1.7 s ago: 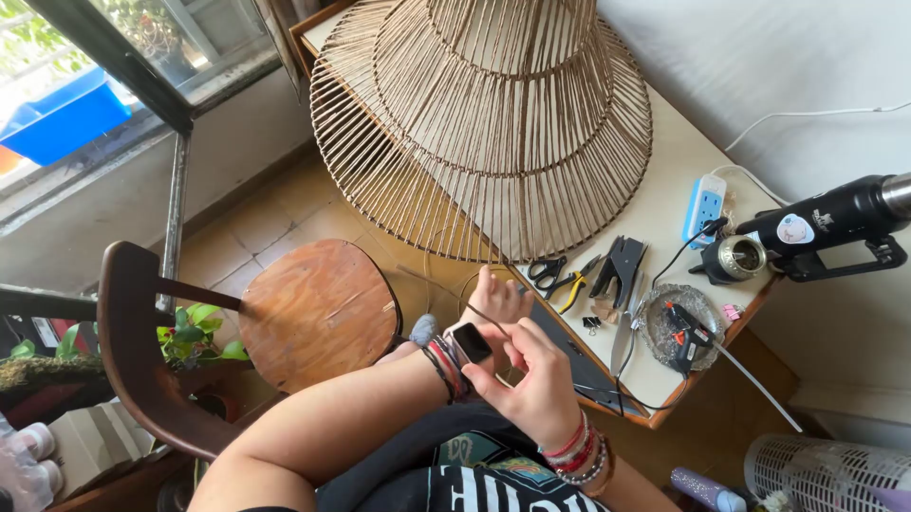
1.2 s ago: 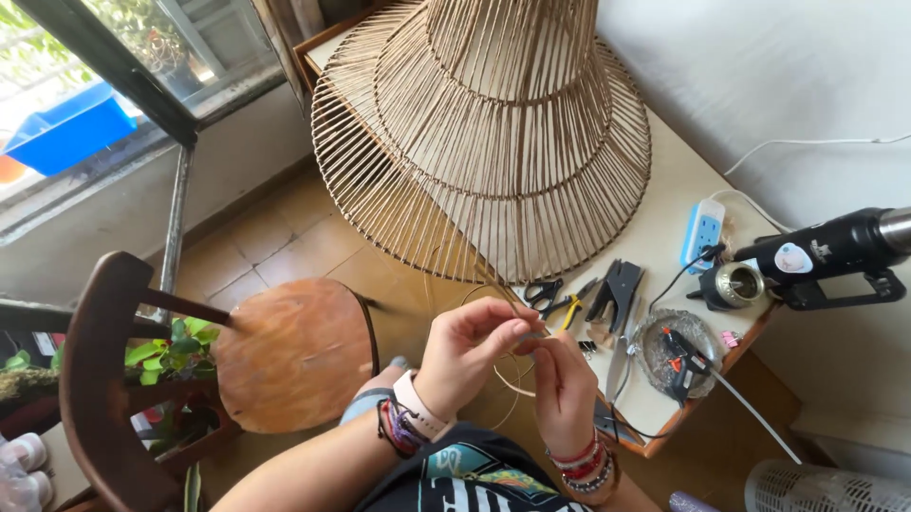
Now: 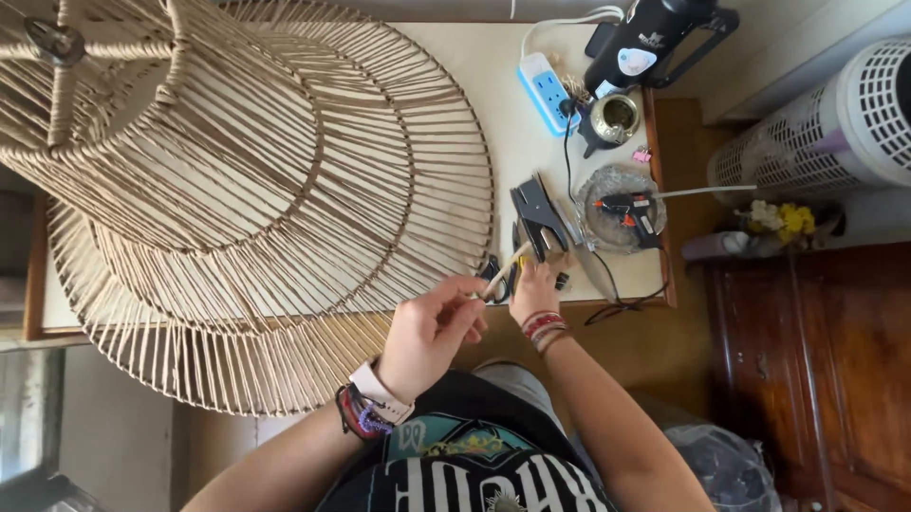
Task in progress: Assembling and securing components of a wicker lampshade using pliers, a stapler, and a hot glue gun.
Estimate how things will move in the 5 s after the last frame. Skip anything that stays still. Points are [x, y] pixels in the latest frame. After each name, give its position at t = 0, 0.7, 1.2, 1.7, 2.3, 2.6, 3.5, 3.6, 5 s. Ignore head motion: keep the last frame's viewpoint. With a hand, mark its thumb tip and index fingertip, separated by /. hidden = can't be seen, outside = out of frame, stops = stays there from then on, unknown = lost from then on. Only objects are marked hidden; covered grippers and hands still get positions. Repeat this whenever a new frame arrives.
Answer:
tan paper cord strand: [494, 283] [466, 272] [506, 321] [529, 342] [532, 324] [542, 317] [557, 324] [557, 325] [271, 335]
yellow and black pliers: [518, 253] [541, 271] [561, 302] [549, 312] [549, 300] [559, 295] [576, 294] [575, 294] [508, 262]
left hand: [477, 305]/[485, 294] [458, 289]/[459, 282] [500, 335]/[501, 330] [526, 355]/[528, 358] [539, 350]/[528, 333] [543, 338]/[537, 327] [559, 333]/[558, 326] [557, 335]/[557, 323] [271, 350]/[267, 342]
right hand: [515, 299]/[527, 263] [556, 292]/[540, 260] [592, 309]/[555, 288] [570, 322]/[549, 305] [575, 311]/[556, 291] [586, 303]/[565, 284] [594, 308]/[577, 281] [593, 309]/[576, 288] [502, 282]/[530, 261]

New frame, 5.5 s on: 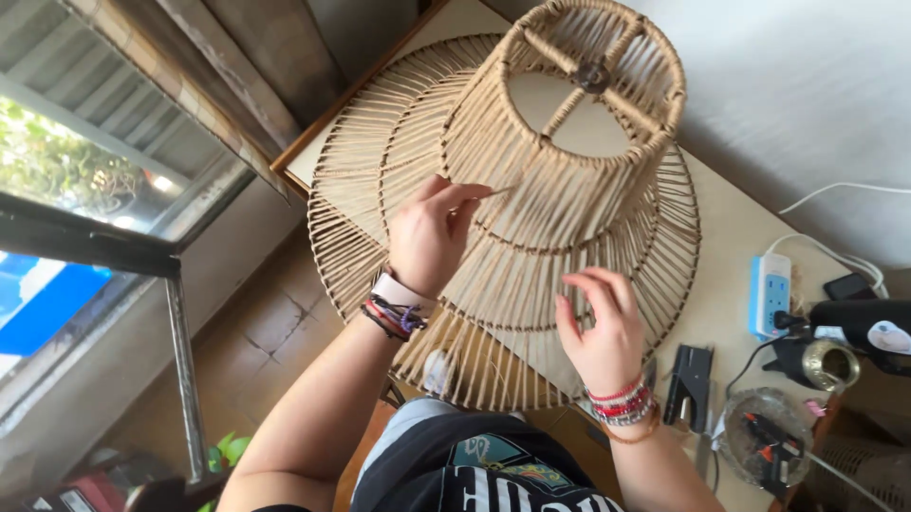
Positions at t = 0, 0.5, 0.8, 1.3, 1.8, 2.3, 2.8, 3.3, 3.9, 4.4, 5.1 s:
tan paper cord strand: [497, 191] [503, 185] [512, 189] [514, 201] [525, 204] [515, 207] [510, 218] [511, 215] [508, 207] stops
left hand: [478, 201]/[488, 191] [484, 182]/[493, 182] [492, 177]/[501, 180] [495, 209]/[508, 194] [509, 205]/[518, 192] [505, 217]/[506, 199] [498, 232]/[505, 210] [501, 226]/[511, 206] [503, 213]/[498, 204] stops
right hand: [565, 294]/[566, 278] [526, 215]/[529, 187] [526, 206]/[529, 188] [524, 209]/[528, 202] [539, 221]/[539, 216] [523, 220]/[525, 217] [518, 237]/[528, 219] [517, 254]/[522, 226] [521, 251]/[527, 225] [512, 203]/[512, 196] [516, 204]/[509, 195]

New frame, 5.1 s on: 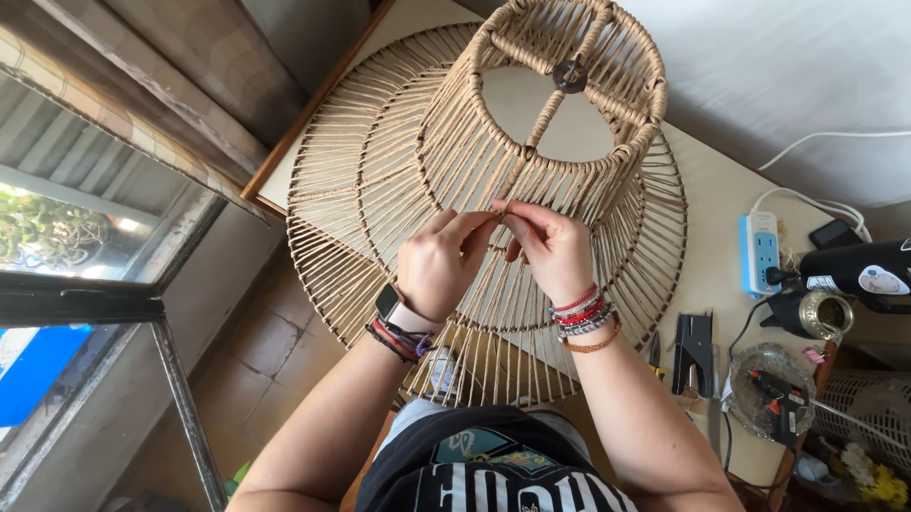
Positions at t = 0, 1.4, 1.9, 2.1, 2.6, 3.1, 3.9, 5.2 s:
tan paper cord strand: [501, 215] [500, 216] [495, 220] [497, 224] [531, 301] [558, 361] [585, 373] [475, 323]
black and orange hot glue gun: [780, 397] [780, 397] [780, 397] [780, 397] [780, 397] [780, 397] [768, 384] [675, 348]
left hand: [488, 225]/[489, 219] [489, 223]/[492, 221] [493, 239]/[488, 218] [497, 247]/[490, 219] [495, 251]/[491, 223] [562, 304]/[548, 294] [587, 340]/[576, 328] [492, 240]/[481, 221]
right hand: [507, 216]/[499, 208] [504, 214]/[499, 215] [506, 220]/[503, 205] [514, 237]/[516, 202] [584, 323]/[588, 290] [692, 401]/[723, 373] [754, 409]/[777, 403] [671, 387]/[684, 353]

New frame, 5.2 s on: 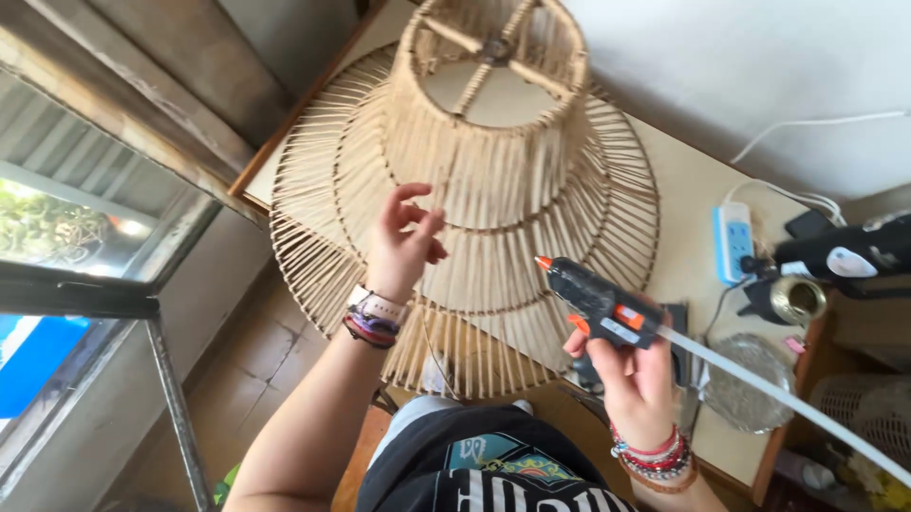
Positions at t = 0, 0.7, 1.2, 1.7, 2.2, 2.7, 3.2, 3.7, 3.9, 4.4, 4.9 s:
tan paper cord strand: [426, 292] [449, 180] [450, 178] [443, 176] stops
black and orange hot glue gun: [604, 303] [525, 251] [517, 234] [506, 246] [551, 265] [547, 256] [521, 241] [517, 238] [515, 238] [512, 237] [509, 232]
left hand: [440, 211]/[431, 195] [435, 226]/[448, 179] stops
right hand: [597, 338]/[610, 305] [496, 267]/[495, 252] [495, 250]/[483, 242] [500, 263]/[491, 269] [546, 301]/[600, 275] [508, 270]/[521, 241] [497, 253]/[491, 255] [490, 250]/[489, 267] [489, 249]/[487, 267] [490, 248]/[490, 266] [484, 243]/[486, 261]

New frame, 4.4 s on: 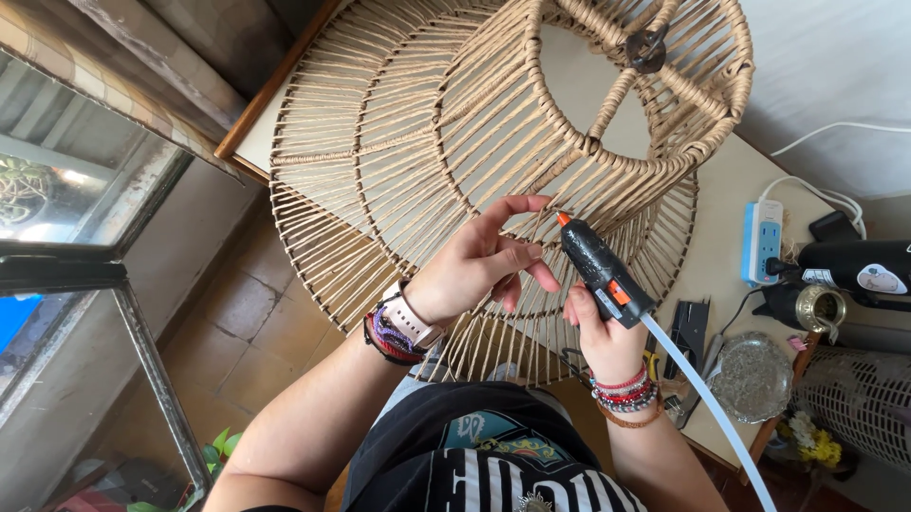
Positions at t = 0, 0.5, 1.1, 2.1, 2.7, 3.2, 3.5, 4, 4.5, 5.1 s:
black and orange hot glue gun: [605, 273] [614, 274] [613, 277] [633, 287] [625, 276] [622, 275] [624, 276] [628, 277] [698, 292] [754, 391]
left hand: [536, 256]/[551, 207] [536, 256]/[552, 206] [538, 254]/[551, 207] [539, 259]/[553, 207] [538, 260]/[552, 207] [539, 260]/[552, 207] [539, 260]/[553, 205] [538, 261]/[552, 208] [533, 255]/[550, 204] [517, 253]/[535, 194]
right hand: [581, 286]/[575, 303] [584, 287]/[579, 304] [585, 289]/[575, 299] [593, 298]/[583, 286] [588, 282]/[580, 294] [589, 282]/[579, 295] [592, 282]/[583, 301] [592, 280]/[584, 305] [639, 302]/[633, 307] [739, 392]/[723, 383]

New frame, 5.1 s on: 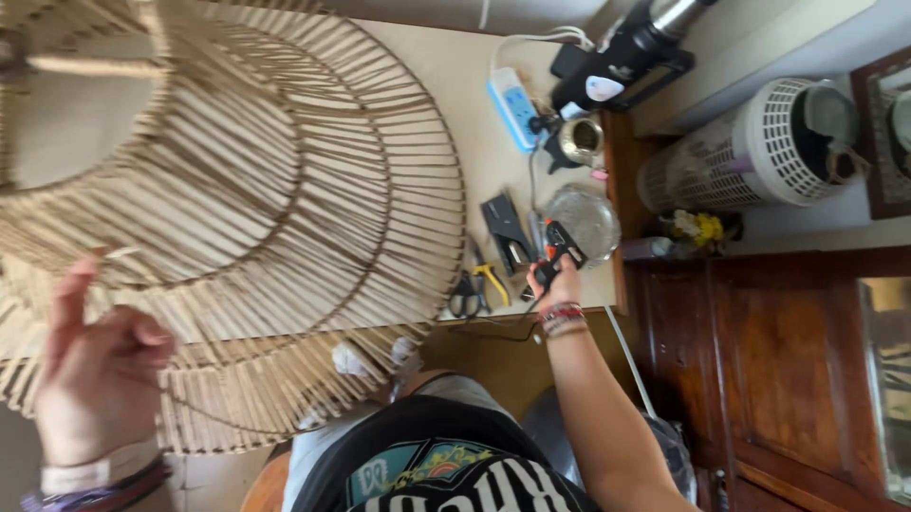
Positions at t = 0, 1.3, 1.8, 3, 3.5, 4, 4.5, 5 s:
tan paper cord strand: [125, 256] [114, 284] [118, 285] [94, 287] [74, 287] stops
black and orange hot glue gun: [558, 252] [439, 283] stops
left hand: [120, 332]/[95, 262] [90, 309]/[118, 266] [101, 312]/[113, 276] [81, 305]/[75, 298] [73, 306]/[65, 299] [62, 306]/[54, 304] [71, 304]/[60, 305] [68, 301]/[60, 305]
right hand: [564, 254]/[550, 255] [134, 312]/[104, 269] [165, 323]/[109, 286] [174, 316]/[88, 285] [114, 284]/[55, 269] [103, 271]/[70, 268] [105, 272]/[74, 277] [105, 270]/[75, 280]

